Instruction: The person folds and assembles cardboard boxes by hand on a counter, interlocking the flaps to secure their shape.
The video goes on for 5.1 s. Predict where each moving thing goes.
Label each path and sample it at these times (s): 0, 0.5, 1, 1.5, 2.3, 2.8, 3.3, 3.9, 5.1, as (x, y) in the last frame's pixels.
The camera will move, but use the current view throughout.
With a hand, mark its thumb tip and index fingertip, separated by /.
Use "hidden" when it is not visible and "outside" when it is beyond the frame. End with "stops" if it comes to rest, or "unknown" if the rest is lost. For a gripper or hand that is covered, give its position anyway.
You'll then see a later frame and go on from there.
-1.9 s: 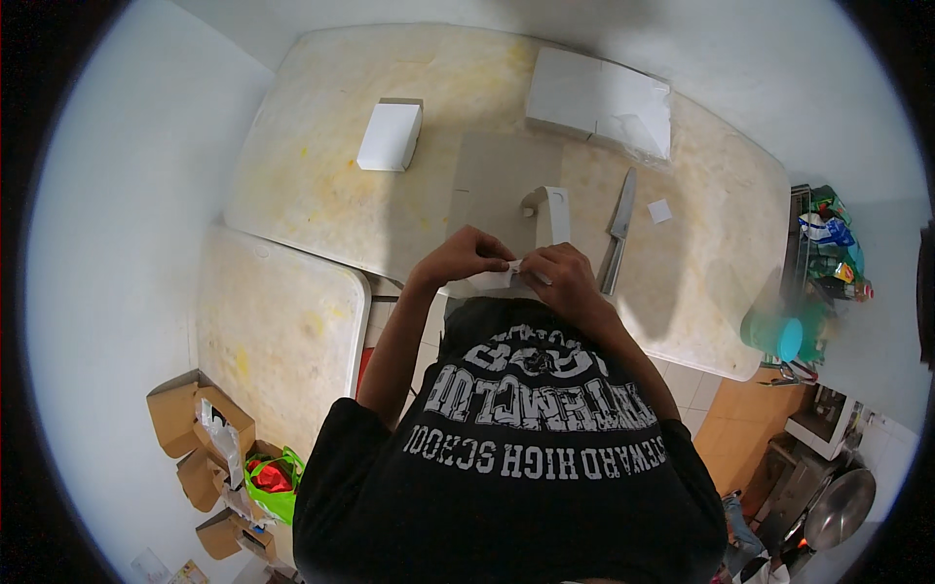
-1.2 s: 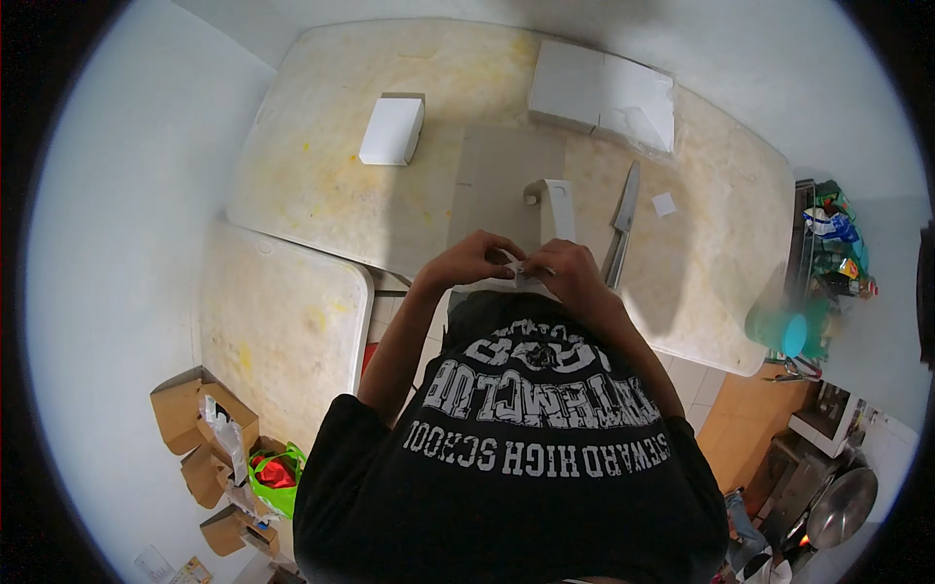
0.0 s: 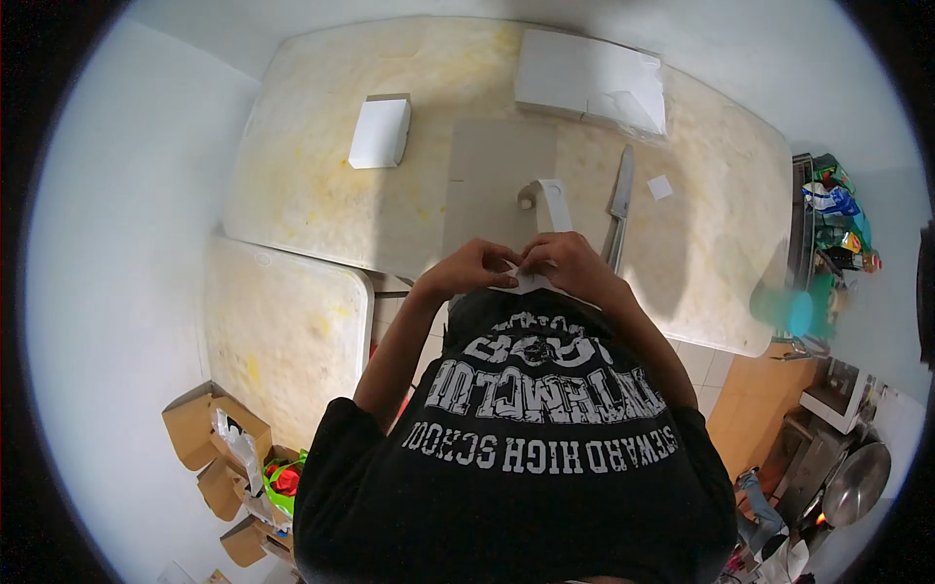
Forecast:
white folding cardboard box with brown interior: (535, 253) (537, 258) (537, 257) (536, 186) (526, 221) (536, 206) (509, 201) (523, 256) (524, 242)
left hand: (512, 280)/(520, 265) (518, 283)/(516, 275) (524, 295)/(522, 285) (472, 191)/(429, 163) (485, 231)/(481, 203) (505, 177)/(502, 143) (494, 205)/(468, 192) (511, 259)/(515, 251) (536, 232)/(544, 226)
right hand: (533, 265)/(526, 261) (541, 277)/(532, 268) (545, 291)/(540, 282) (521, 252)/(525, 242) (558, 187)/(561, 158) (550, 155)/(535, 139) (524, 254)/(521, 251) (553, 263)/(546, 256) (552, 247)/(548, 244)

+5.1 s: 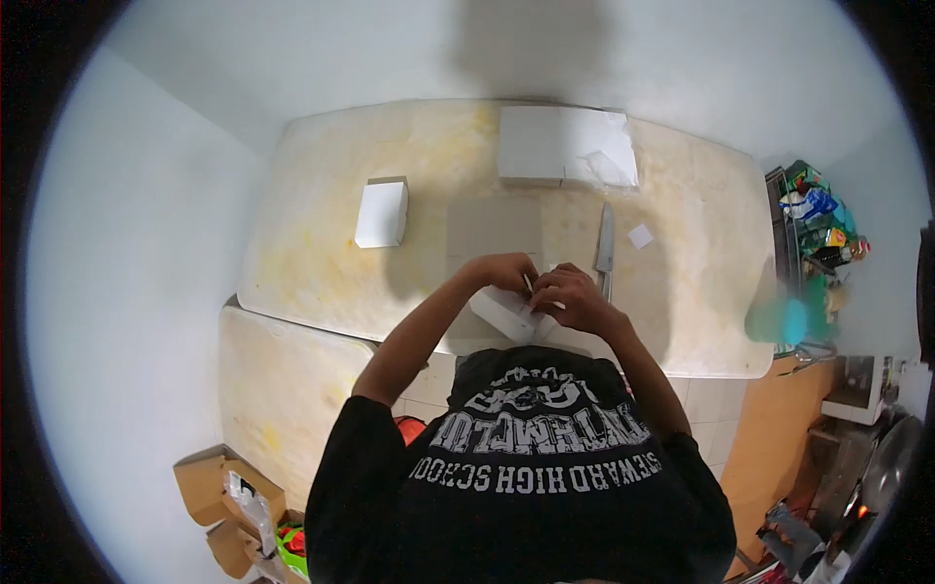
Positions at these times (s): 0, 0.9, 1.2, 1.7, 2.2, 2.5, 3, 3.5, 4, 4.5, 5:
white folding cardboard box with brown interior: (517, 307) (515, 316) (520, 314) (532, 247) (522, 239) (522, 240) (522, 246) (526, 224) (522, 202) (527, 224) (521, 232)
left hand: (528, 297)/(536, 290) (528, 327)/(520, 324) (530, 326)/(525, 316) (545, 259)/(542, 249) (546, 241)/(545, 238) (537, 243)/(541, 240) (538, 225)/(538, 220) (549, 211)/(545, 209) (551, 196)/(550, 190) (545, 210)/(546, 212) (542, 213)/(542, 217)
right hand: (542, 307)/(538, 304) (538, 333)/(534, 332) (542, 334)/(537, 333) (564, 265)/(554, 267) (568, 249)/(548, 248) (570, 246)/(547, 244) (551, 223)/(550, 213) (561, 190)/(563, 183) (558, 166)/(559, 162) (562, 189)/(561, 181) (561, 205)/(561, 197)

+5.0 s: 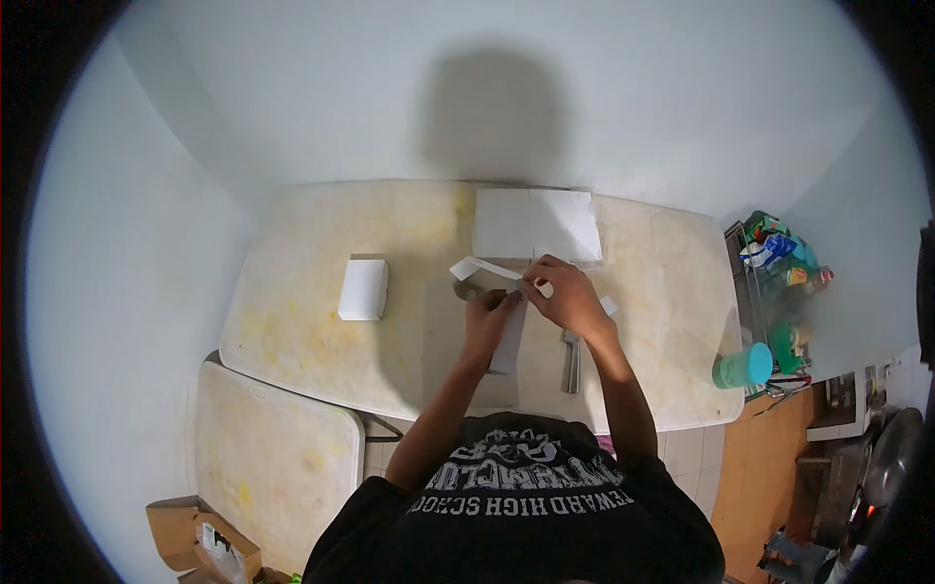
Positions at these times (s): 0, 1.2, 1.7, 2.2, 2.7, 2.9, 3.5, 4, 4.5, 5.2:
white folding cardboard box with brown interior: (495, 310) (492, 301) (486, 302) (477, 300) (481, 299) (479, 299) (473, 300) (474, 290) (465, 314) (463, 305)
left hand: (514, 292)/(515, 295) (508, 285)/(510, 281) (502, 286)/(503, 278) (486, 277)/(491, 277) (490, 275)/(496, 280) (490, 276)/(495, 275) (493, 279)/(497, 275) (502, 302)/(497, 283) (468, 270)/(479, 264) (468, 276)/(469, 278)
right hand: (532, 284)/(532, 277) (520, 284)/(519, 277) (516, 284)/(514, 278) (513, 299)/(501, 281) (516, 273)/(519, 241) (511, 278)/(511, 247) (509, 284)/(511, 256) (500, 292)/(499, 258) (507, 285)/(501, 260) (496, 274)/(495, 261)

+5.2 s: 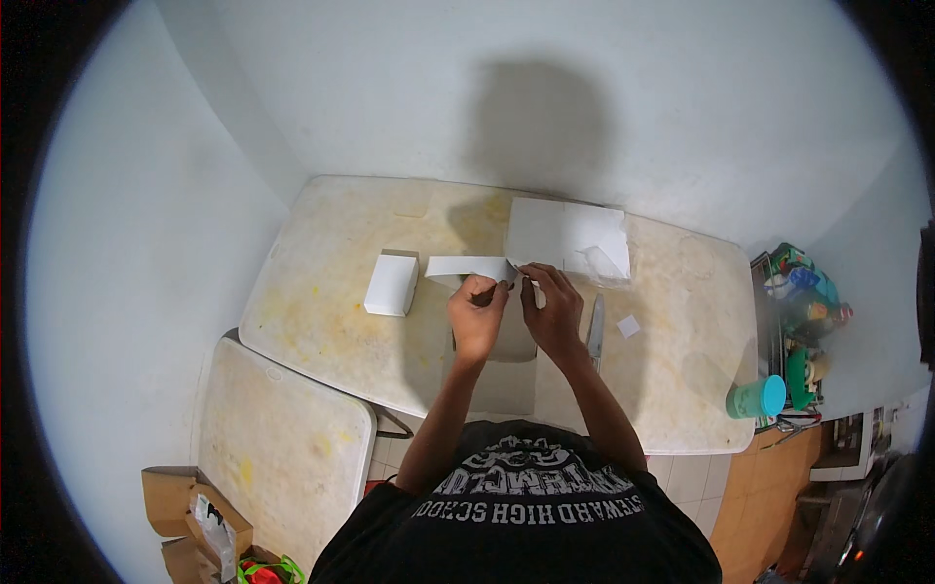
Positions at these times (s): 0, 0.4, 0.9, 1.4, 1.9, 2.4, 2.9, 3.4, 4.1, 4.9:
left hand: (499, 280)/(500, 282) (497, 286)/(501, 286) (495, 285)/(498, 282) (500, 292)/(503, 285) (504, 289)/(504, 283) (506, 289)/(504, 286) (511, 293)/(508, 290) (516, 301)/(514, 278) (522, 310)/(511, 277) (503, 289)/(509, 282)
right hand: (527, 280)/(527, 268) (519, 283)/(522, 277) (508, 291)/(513, 283) (519, 284)/(525, 278) stops

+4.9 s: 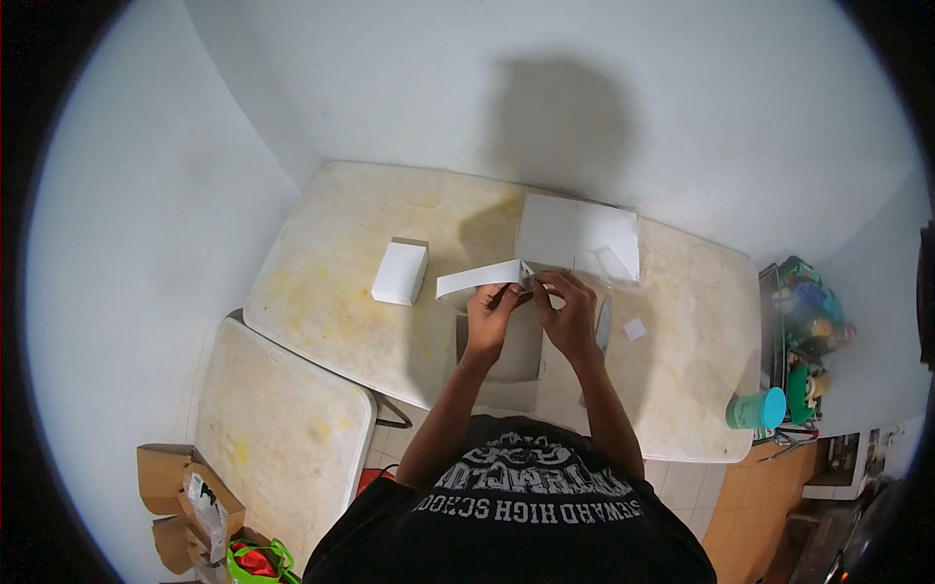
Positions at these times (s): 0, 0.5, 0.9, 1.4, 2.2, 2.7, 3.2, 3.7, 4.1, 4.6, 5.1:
white folding cardboard box with brown interior: (497, 320) (488, 321) (485, 314) (487, 298) (512, 305) (528, 300) (575, 292) (534, 321) (527, 282) (537, 291) (542, 301)
left hand: (513, 283)/(519, 276) (507, 288)/(508, 279) (508, 285)/(510, 277) (492, 279)/(495, 270) (485, 272)/(497, 283) (495, 265)/(504, 270) (516, 265)/(516, 252) (490, 273)/(488, 261) (477, 275)/(462, 261) (482, 294)/(479, 264) (507, 319)/(495, 262)
right hand: (534, 279)/(536, 275) (528, 288)/(526, 278) (529, 284)/(526, 270) (519, 291)/(516, 275) (519, 311)/(525, 272) (542, 319)/(572, 270) (618, 296)/(601, 273) (597, 306)/(566, 294) (557, 314)/(575, 283) (588, 310)/(590, 282) (596, 302)/(593, 283)

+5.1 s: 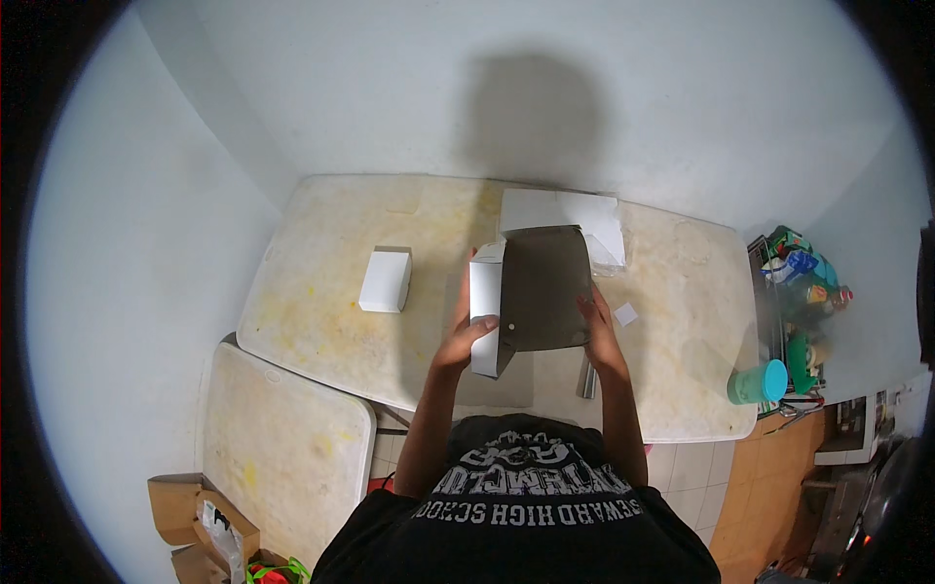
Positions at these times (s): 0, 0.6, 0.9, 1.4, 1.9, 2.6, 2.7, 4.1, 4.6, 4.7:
white folding cardboard box with brown interior: (526, 296) (515, 276) (526, 285) (521, 264) (523, 262) (517, 357) (523, 369) (508, 404) (510, 402) (516, 398)
left hand: (491, 318)/(475, 262) (472, 306)/(468, 266) (481, 305)/(477, 255) (489, 297)/(460, 249) (490, 308)/(460, 239) (464, 344)/(468, 327) (468, 356)/(475, 341) (483, 402)/(482, 385) (487, 398)/(486, 385) (492, 404)/(487, 371)
right hand: (582, 292)/(577, 273) (547, 293)/(550, 274) (564, 293)/(563, 276) (566, 291)/(571, 263) (559, 295)/(567, 261) (566, 366)/(571, 346) (571, 373)/(574, 358) (547, 407)/(546, 366) (548, 403)/(541, 378) (553, 395)/(549, 372)

